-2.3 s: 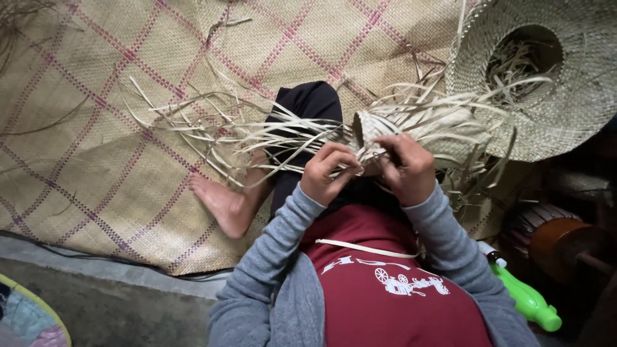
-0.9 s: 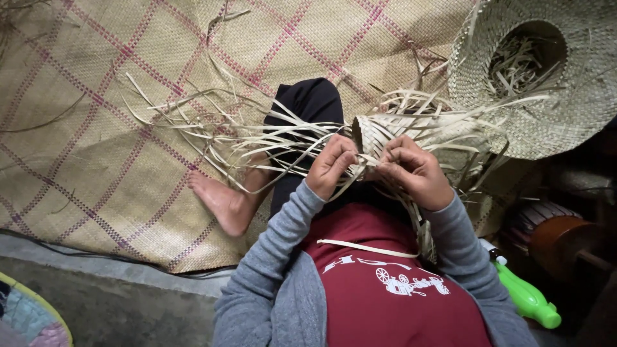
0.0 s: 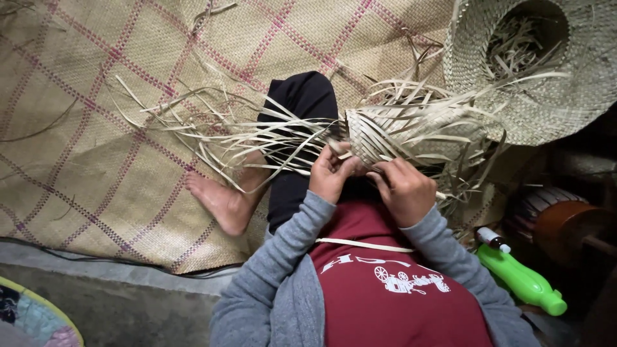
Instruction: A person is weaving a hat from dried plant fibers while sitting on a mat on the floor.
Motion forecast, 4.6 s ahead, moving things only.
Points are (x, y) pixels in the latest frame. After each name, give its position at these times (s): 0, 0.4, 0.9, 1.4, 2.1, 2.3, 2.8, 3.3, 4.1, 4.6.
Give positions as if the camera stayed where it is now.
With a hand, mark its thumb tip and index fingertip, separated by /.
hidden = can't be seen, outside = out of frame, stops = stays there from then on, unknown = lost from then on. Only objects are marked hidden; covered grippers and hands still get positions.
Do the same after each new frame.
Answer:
partly woven straw piece with loose strands: (405, 133) (402, 135) (402, 135) (399, 134) (406, 132) (405, 132) (404, 127) (397, 134) (394, 138) (389, 137)
left hand: (358, 159)/(348, 143) (337, 147)/(339, 143) (324, 150)/(312, 142) (344, 151)/(335, 148) (313, 128)/(311, 129) (291, 120)/(292, 122) (332, 161)/(315, 137) (344, 160)/(336, 145) (306, 137)/(316, 145) (312, 137)/(311, 132)
right hand: (373, 171)/(377, 168) (368, 171)/(376, 168) (365, 172)/(376, 166) (357, 176)/(359, 170) (356, 170)/(356, 173) (351, 175)/(353, 177) (352, 148)/(355, 141) (348, 156)/(350, 148) (371, 149)/(367, 142) (368, 172)/(368, 179)

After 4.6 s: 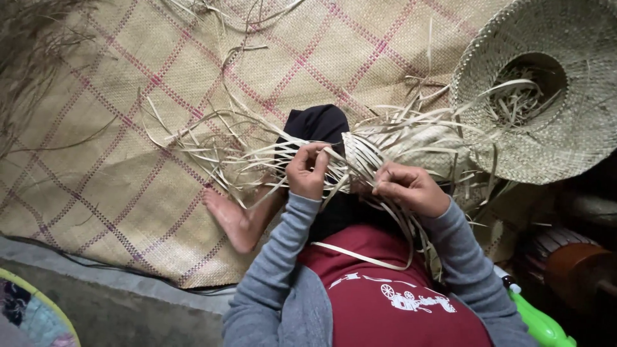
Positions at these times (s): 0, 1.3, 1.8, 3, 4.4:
left hand: (328, 152)/(328, 147) (322, 160)/(321, 184) (333, 171)/(336, 177) (347, 173)/(347, 174) (346, 165)/(343, 166)
right hand: (378, 184)/(377, 192) (383, 181)/(382, 185) (374, 181)/(374, 181) (361, 184)/(359, 178) (378, 190)/(379, 195)

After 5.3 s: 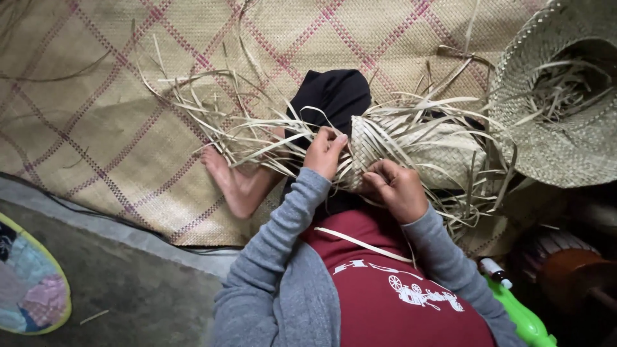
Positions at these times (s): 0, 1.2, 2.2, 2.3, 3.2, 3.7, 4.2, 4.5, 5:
left hand: (347, 139)/(342, 139) (344, 154)/(335, 147) (370, 162)/(361, 153) (371, 162)/(362, 153) (369, 164)/(363, 160) (370, 164)/(365, 159) (370, 163)/(365, 157) (370, 162)/(364, 156) (363, 157)/(361, 161)
right hand: (366, 177)/(367, 174) (380, 191)/(367, 165) (411, 220)/(410, 205) (404, 200)/(400, 190) (386, 196)/(391, 197) (399, 220)/(404, 219) (401, 225)/(405, 225) stops

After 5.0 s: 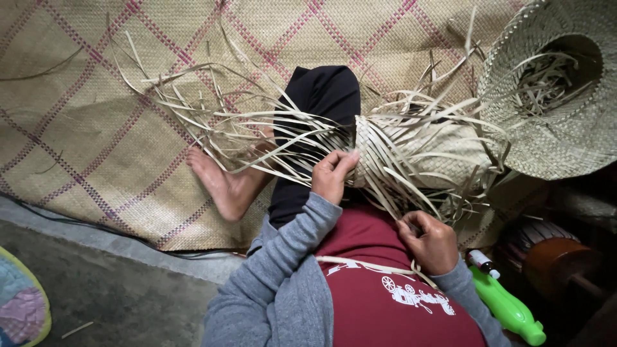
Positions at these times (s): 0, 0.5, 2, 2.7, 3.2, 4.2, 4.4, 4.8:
partly woven straw piece with loose strands: (416, 152) (433, 152) (425, 146) (422, 152) (411, 142) (439, 155) (441, 154) (468, 158)
left hand: (358, 157)/(356, 161) (428, 182)/(429, 179) (421, 200)/(415, 199) (415, 217)/(411, 214) (413, 204)/(408, 201) (458, 229)/(445, 230) (453, 226)/(442, 228) (473, 207)/(479, 210)
right hand: (401, 224)/(404, 224) (435, 223)/(437, 219) (551, 220)/(543, 222) (435, 220)/(432, 222) (488, 228)/(485, 226) (485, 230)/(482, 230) (500, 233)/(501, 231) (494, 226)/(485, 220)

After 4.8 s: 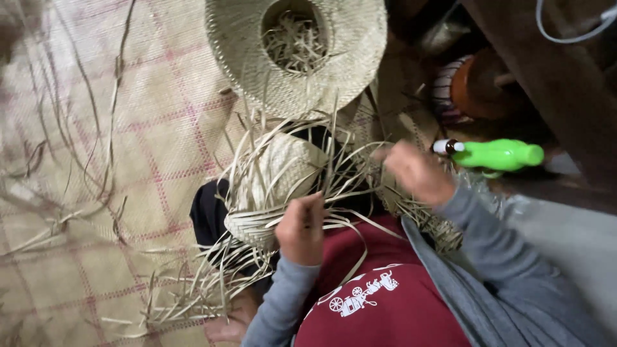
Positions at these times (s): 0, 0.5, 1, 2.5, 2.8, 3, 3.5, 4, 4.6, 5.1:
short dried fiber strip: hidden hidden hidden hidden hidden hidden (315, 185) (313, 191) (314, 200) (327, 213)
left hand: (321, 199)/(323, 198) (320, 193)/(327, 185) (321, 196)/(320, 199) (310, 188)/(312, 187) (324, 190)/(325, 186) (321, 189)/(322, 185) (307, 174)/(307, 170) (272, 158)/(271, 155) (321, 223)/(321, 221) (308, 212)/(307, 214)
right hand: (383, 158)/(380, 156) (335, 189)/(337, 208) (355, 181)/(369, 202) (330, 198)/(332, 198) (326, 193)/(332, 203) (331, 199)/(335, 207) (334, 210)/(342, 220) (342, 218)/(350, 228) (347, 220)/(353, 230) (350, 227)/(360, 233)

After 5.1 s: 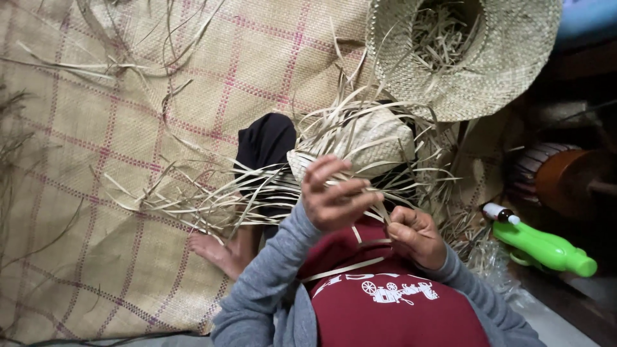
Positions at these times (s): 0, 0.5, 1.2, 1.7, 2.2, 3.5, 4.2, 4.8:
partly woven straw piece with loose strands: (352, 149) (352, 149) (352, 149) (342, 156) (334, 163) stops
short dried fiber strip: (377, 204) (361, 192) (516, 227) hidden hidden hidden hidden hidden
left hand: (377, 193)/(374, 195) (328, 138)/(330, 140) (227, 153)/(242, 156) (314, 199)/(305, 188) (318, 200)/(310, 188) (315, 202)/(312, 190) stops
right hand: (393, 229)/(398, 239) (384, 236)/(389, 247) (576, 196)/(575, 201) unknown

